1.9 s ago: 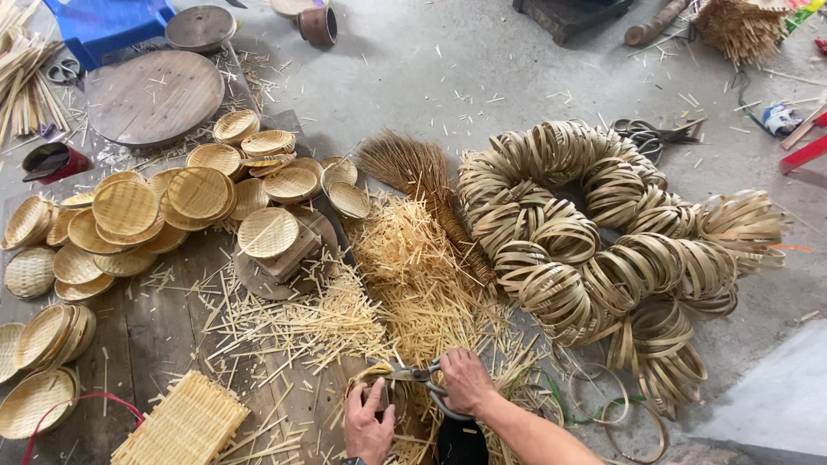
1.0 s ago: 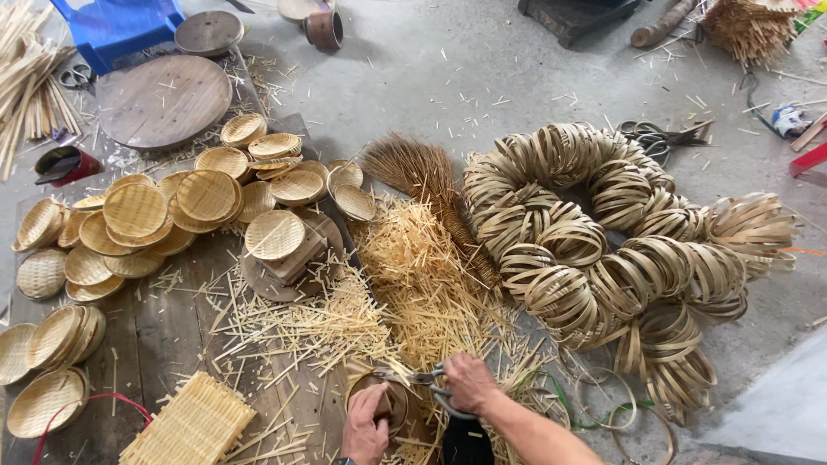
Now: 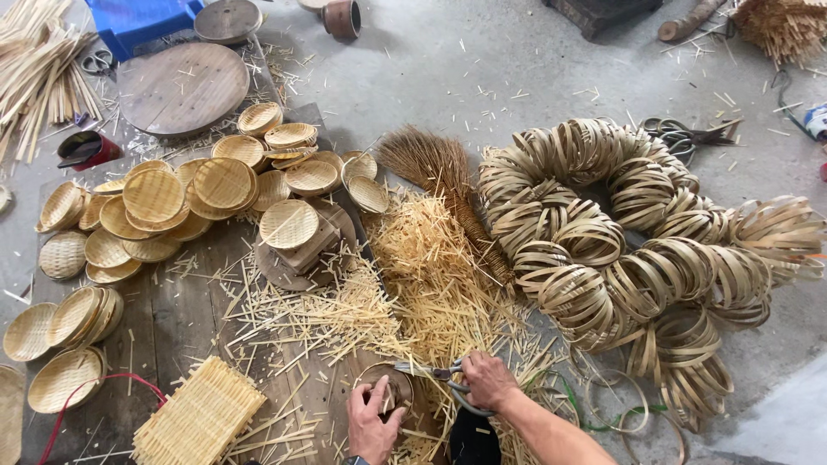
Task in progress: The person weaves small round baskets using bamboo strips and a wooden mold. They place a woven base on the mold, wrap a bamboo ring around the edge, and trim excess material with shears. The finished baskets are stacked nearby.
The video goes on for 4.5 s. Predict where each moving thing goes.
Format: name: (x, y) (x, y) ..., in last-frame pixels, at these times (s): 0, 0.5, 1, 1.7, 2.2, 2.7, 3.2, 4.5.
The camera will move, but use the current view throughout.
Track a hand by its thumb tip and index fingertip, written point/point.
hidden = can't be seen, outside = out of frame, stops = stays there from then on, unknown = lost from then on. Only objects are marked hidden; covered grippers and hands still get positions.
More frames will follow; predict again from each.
large metal shears: (443, 376) (432, 379) (428, 396) (458, 376) (475, 358) stops
round wooden mold with knob: (385, 394) (384, 397) (385, 415) (376, 417) (398, 433) (402, 418) (393, 415) (423, 418)
small round woven basket: (382, 389) (380, 392) (383, 411) (375, 407) (396, 428) (402, 419) (394, 417) (385, 446)
left hand: (399, 414)/(384, 376) (388, 410)/(387, 385) (391, 427)/(377, 397) (400, 418)/(361, 413) (376, 414)/(373, 409) (386, 413)/(378, 400) (386, 411)/(381, 405) (366, 428)/(362, 427)
right hand: (458, 382)/(473, 373) (450, 382)/(461, 367) (446, 407)/(460, 382) (455, 386)/(483, 374) (411, 406)/(411, 402) (425, 408)/(430, 415) (415, 413)/(419, 420) (435, 412)/(433, 411)

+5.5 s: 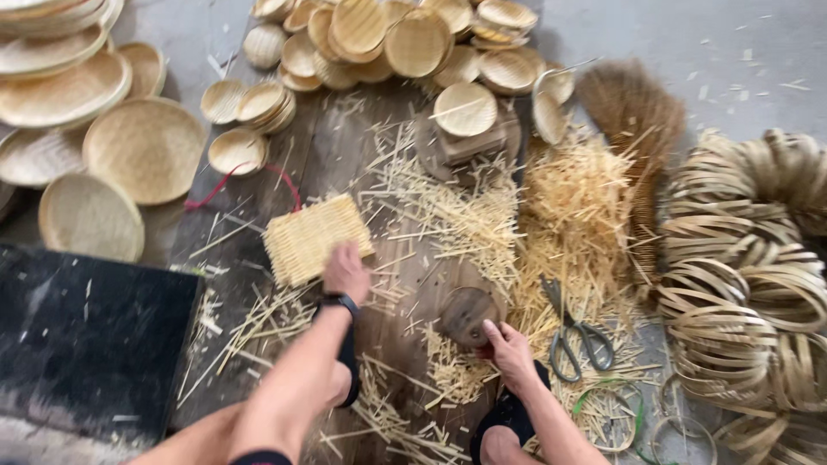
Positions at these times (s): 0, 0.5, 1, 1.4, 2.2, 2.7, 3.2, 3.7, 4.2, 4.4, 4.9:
woven bamboo base: hidden (307, 238) (338, 211) (478, 312) (508, 341) stops
thin bamboo ring: (607, 418) (607, 418) (607, 418) (607, 418) (607, 418) (607, 418) (633, 443) (664, 414) (575, 427) (535, 431) (514, 403)
left hand: (359, 262)/(353, 243) (309, 265)/(308, 261) (332, 236)/(335, 230) (458, 359)/(464, 343) (426, 307)/(405, 290) (438, 301)/(426, 284) (490, 324)/(487, 308) (588, 403)/(596, 373) (537, 344)/(545, 364) (514, 289)/(530, 356) (517, 303)/(499, 323)
right hand: (488, 324)/(480, 335) (494, 327)/(484, 338) (518, 321)/(505, 323) (500, 324)/(501, 322) (626, 385)/(632, 387) (639, 451)/(639, 464) (641, 454)/outside (686, 407)/(674, 410) (571, 381)/(583, 372) (527, 374)/(545, 373) (497, 350)/(510, 348)

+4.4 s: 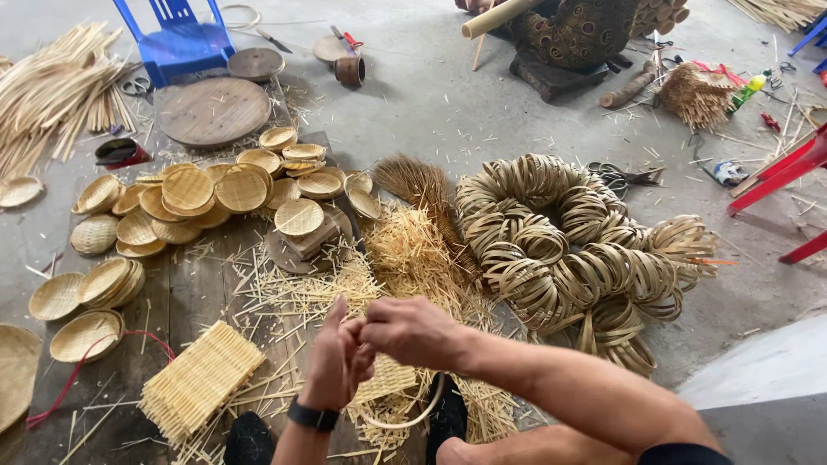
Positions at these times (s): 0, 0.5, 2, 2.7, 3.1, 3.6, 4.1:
woven bamboo base: (388, 377) (388, 377) (388, 377) (388, 377) (388, 377) (388, 377) (348, 300)
thin bamboo ring: (398, 387) (383, 389) (356, 348) (355, 347) (349, 352) (358, 374) (357, 384)
left hand: (336, 299)/(364, 333) (349, 316)/(346, 337) (315, 312)/(318, 325) (301, 313)/(310, 328) (297, 316)/(305, 331) (327, 365)/(324, 363) (328, 375)/(323, 375)
right hand: (365, 341)/(376, 335) (346, 346)/(354, 340) (369, 299)/(377, 323) (376, 296)/(361, 315) (375, 309)/(361, 329) (375, 346)/(380, 344) (378, 358)/(380, 355)

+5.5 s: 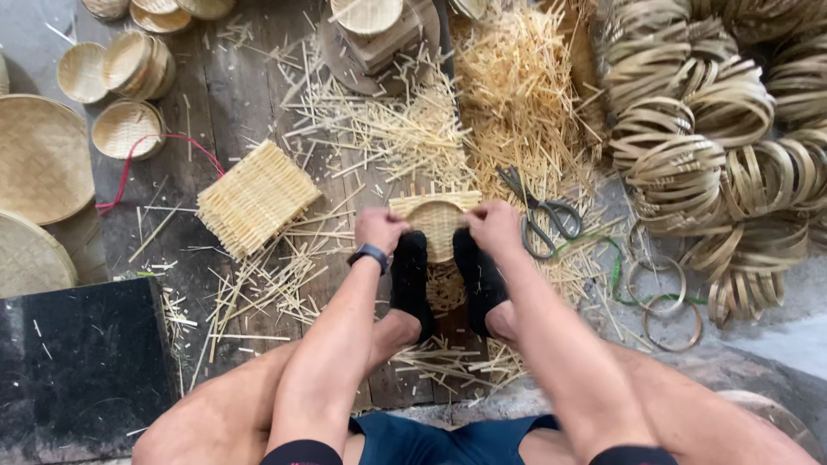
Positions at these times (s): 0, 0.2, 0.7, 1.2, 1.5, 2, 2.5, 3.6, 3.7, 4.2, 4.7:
large metal shears: (538, 209) (538, 209) (538, 209) (538, 209) (538, 209) (538, 209) (523, 208) (499, 240) (510, 237) (506, 229) (510, 225)
round wooden mold with knob: hidden hidden hidden hidden hidden hidden (425, 227) (428, 218) (434, 220) (444, 226) (440, 225)
woven bamboo base: (435, 223) (445, 218) (451, 209) (438, 216) (434, 222) (430, 223) (429, 218) (426, 209) (431, 212) (444, 217) (441, 215)
left hand: (407, 223)/(399, 217) (438, 194)/(436, 190) (438, 185)/(436, 189) (425, 189)/(422, 188) (408, 205)/(401, 212) (417, 211)/(408, 201) (436, 249)/(418, 225) (429, 235)/(423, 204) (429, 237)/(423, 206) (435, 243)/(444, 215) (451, 238)/(432, 211)
right hand: (466, 214)/(474, 218) (433, 248)/(436, 268) (467, 205)/(472, 213) (450, 195)/(458, 200) (425, 188)/(434, 194) (558, 181)/(574, 174) (528, 241)/(546, 216) (486, 253)/(500, 274) (505, 252)/(525, 259) (524, 235)/(533, 228) (516, 236)/(536, 221)

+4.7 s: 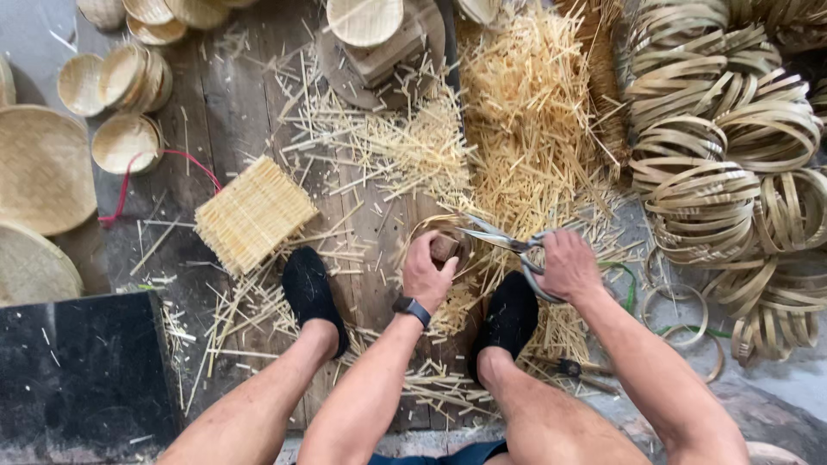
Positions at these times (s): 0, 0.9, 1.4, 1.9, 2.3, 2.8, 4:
large metal shears: (521, 248) (505, 243) (503, 243) (506, 243) (500, 243) (505, 244) (537, 217)
round wooden mold with knob: (443, 247) (448, 249) (448, 256) (443, 250) (438, 251) (443, 251) (453, 275)
woven bamboo base: (441, 244) (445, 247) (445, 249) (441, 248) (437, 250) (441, 252) (453, 267)
thin bamboo ring: (441, 247) (445, 249) (445, 252) (441, 249) (437, 251) (441, 253) (453, 267)
left hand: (455, 261)/(436, 232) (455, 266)/(461, 245) (441, 271)/(452, 241) (446, 266)/(449, 238) (441, 268)/(446, 237) (443, 267)/(457, 247) (439, 244)/(439, 240)
right hand: (526, 260)/(549, 245) (511, 253)/(535, 237) (514, 249)/(530, 241) (509, 258)/(539, 249) (517, 247)/(534, 243) (521, 250)/(536, 248) (475, 256)/(474, 253)

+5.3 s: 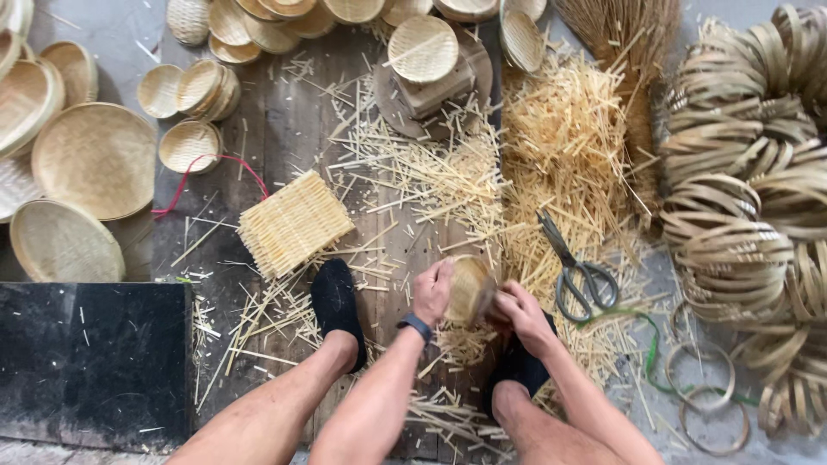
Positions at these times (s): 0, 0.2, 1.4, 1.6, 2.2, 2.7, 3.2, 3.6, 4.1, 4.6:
round wooden mold with knob: (481, 297) (493, 301) (447, 271) (447, 271) (447, 271) (447, 271) hidden hidden hidden hidden
woven bamboo base: (465, 289) (437, 284) hidden hidden hidden hidden hidden hidden hidden hidden
thin bamboo ring: (465, 289) (437, 284) hidden hidden hidden hidden hidden hidden hidden hidden
woven bamboo base: (295, 222) (295, 222) (284, 206) (285, 207) (289, 203) (282, 195) (455, 281) (452, 275) (458, 273) (458, 273)
thin bamboo ring: (700, 376) (700, 376) (700, 376) (700, 376) (700, 376) (700, 376) (700, 376) (700, 376) (700, 376) outside
left hand: (454, 266)/(460, 262) (427, 249)/(429, 248) (304, 237)/(291, 215) (304, 240)/(280, 214) (280, 227)/(265, 221) (243, 207)/(247, 210) (423, 284)/(418, 271) (422, 279)/(416, 266) (391, 255)/(376, 241) (458, 265)/(453, 251)
right hand: (499, 295)/(495, 297) (511, 292)/(502, 297) (484, 282)/(478, 288) (486, 282)/(479, 288) (487, 284)/(480, 290) (488, 283)/(481, 288) (485, 286)/(489, 277) (481, 281)/(487, 276) (672, 339)/(680, 339) (678, 365)/(678, 357)

